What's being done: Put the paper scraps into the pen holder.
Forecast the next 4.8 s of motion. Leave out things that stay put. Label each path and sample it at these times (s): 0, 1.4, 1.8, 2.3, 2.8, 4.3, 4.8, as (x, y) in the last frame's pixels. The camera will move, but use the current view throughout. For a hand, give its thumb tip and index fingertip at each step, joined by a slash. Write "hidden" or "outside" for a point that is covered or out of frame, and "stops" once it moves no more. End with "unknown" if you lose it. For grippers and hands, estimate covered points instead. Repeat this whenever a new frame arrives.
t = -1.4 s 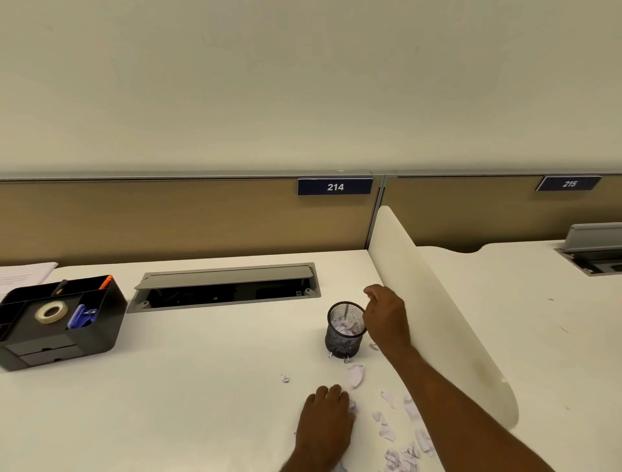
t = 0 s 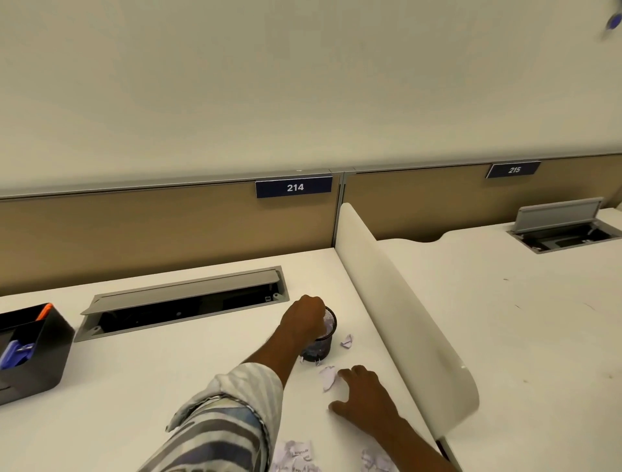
small bunch of white paper scraps: (294, 455) (305, 455) (311, 411) (317, 363) (323, 321) hidden hidden
left hand: (326, 326)/(318, 315) (317, 457)/(308, 413) (305, 462)/(305, 433) (299, 412)/(307, 415) (316, 313)/(318, 309) (322, 380)/(293, 349) (331, 401)/(314, 403)
right hand: (330, 400)/(339, 369) (356, 417)/(354, 393) (346, 416)/(343, 397) (348, 412)/(346, 403) (346, 424)/(347, 417) (350, 369)/(348, 336) (330, 389)/(323, 371)

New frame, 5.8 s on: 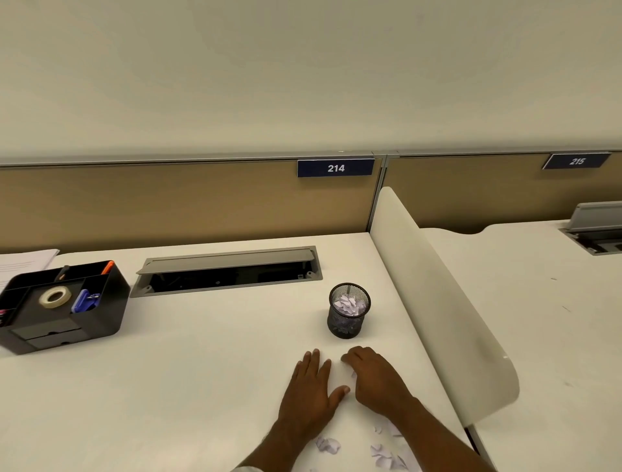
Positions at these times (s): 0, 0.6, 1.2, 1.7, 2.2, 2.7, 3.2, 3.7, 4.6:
pile of white paper scraps: (387, 453) (399, 443) (400, 447) (367, 401) (358, 377) (357, 383) (350, 383) (347, 385) (343, 375)
small bunch of white paper scraps: (327, 446) (329, 459) (330, 448) (331, 439) (314, 431) (323, 423) (328, 410) (331, 398) (312, 406)
left hand: (347, 384)/(326, 352) outside/(334, 392) outside/(349, 416) (352, 463)/(328, 409) outside (341, 440)/(330, 389) (334, 414)/(328, 373) (335, 402)/(328, 370) (330, 308)/(343, 306)
right hand: (355, 381)/(344, 360) (373, 452)/(393, 387) (392, 461)/(424, 396) (364, 433)/(385, 398) (363, 412)/(378, 365) (348, 435)/(372, 364) (357, 411)/(356, 384) (351, 402)/(351, 361) (347, 386)/(351, 384)

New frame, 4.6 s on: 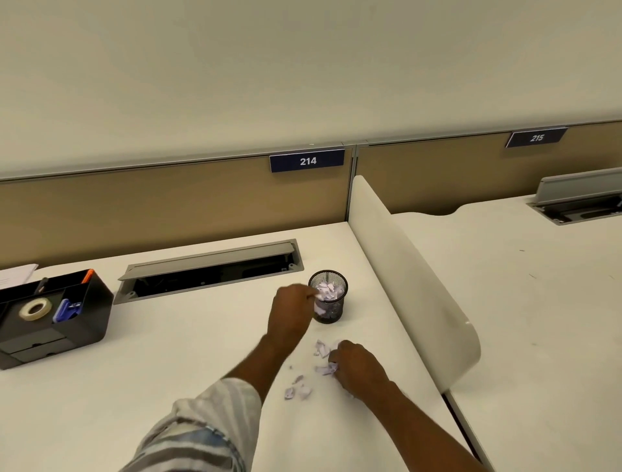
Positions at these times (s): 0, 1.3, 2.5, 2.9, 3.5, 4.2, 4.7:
pile of white paper scraps: (328, 358) (351, 327) (322, 288) (328, 285) stops
small bunch of white paper scraps: (298, 389) (325, 371) (294, 391) stops
left hand: (307, 295)/(320, 291) (341, 381)/(324, 340) (340, 404)/(341, 385) (326, 391)/(336, 361) (326, 375)/(337, 370) (331, 289)/(329, 285) (318, 281)/(316, 258)
right hand: (331, 367)/(335, 365) (346, 328)/(346, 330) (322, 294)/(317, 280) (335, 287)/(330, 269) (350, 353)/(350, 325) (358, 351)/(347, 332) (351, 351)/(341, 326)

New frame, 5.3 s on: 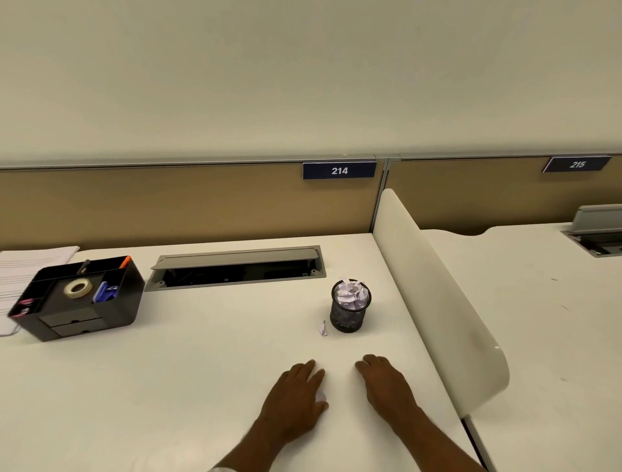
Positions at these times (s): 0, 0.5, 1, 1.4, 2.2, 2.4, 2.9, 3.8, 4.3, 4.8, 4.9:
small bunch of white paper scraps: (320, 392) (332, 351) (343, 312) (351, 283) hidden hidden hidden hidden hidden hidden hidden
narrow white paper scrap: (324, 329) (324, 329) (324, 329) (324, 329) (324, 329) (324, 329) (322, 326) hidden hidden (355, 282) hidden
left hand: (329, 395)/(322, 361) (315, 416)/(317, 404) (312, 341)/(323, 348) (348, 276)/(351, 277) (319, 343)/(318, 314) (320, 344)/(319, 313) (330, 352)/(330, 324) (296, 412)/(301, 405) (302, 330)/(311, 325) (349, 277)/(354, 275) (353, 279)/(357, 275)
right hand: (376, 399)/(362, 389) (370, 416)/(357, 401) (372, 417)/(361, 402) (368, 414)/(358, 398) (373, 322)/(365, 321) (359, 287)/(355, 287) (354, 288)/(349, 273) (319, 394)/(328, 379) (322, 382)/(333, 375) (319, 385)/(328, 373) (318, 385)/(328, 374)

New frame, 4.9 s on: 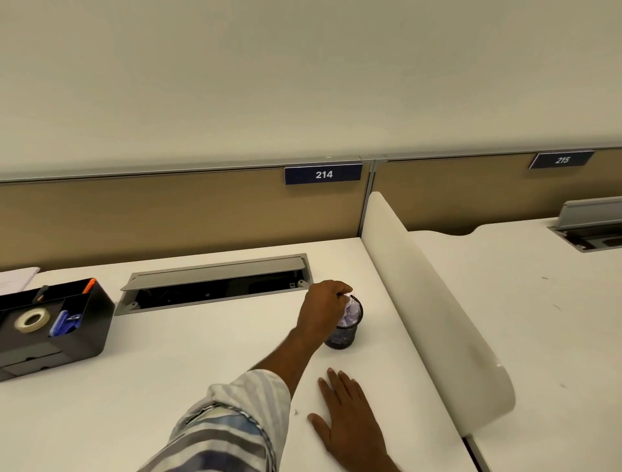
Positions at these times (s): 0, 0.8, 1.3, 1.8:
tiny white paper scrap: (296, 413) (293, 414) (296, 390) (343, 295)
left hand: (343, 294)/(347, 289) (294, 406)/(293, 398) (303, 379)/(301, 378) (336, 293)/(337, 309)

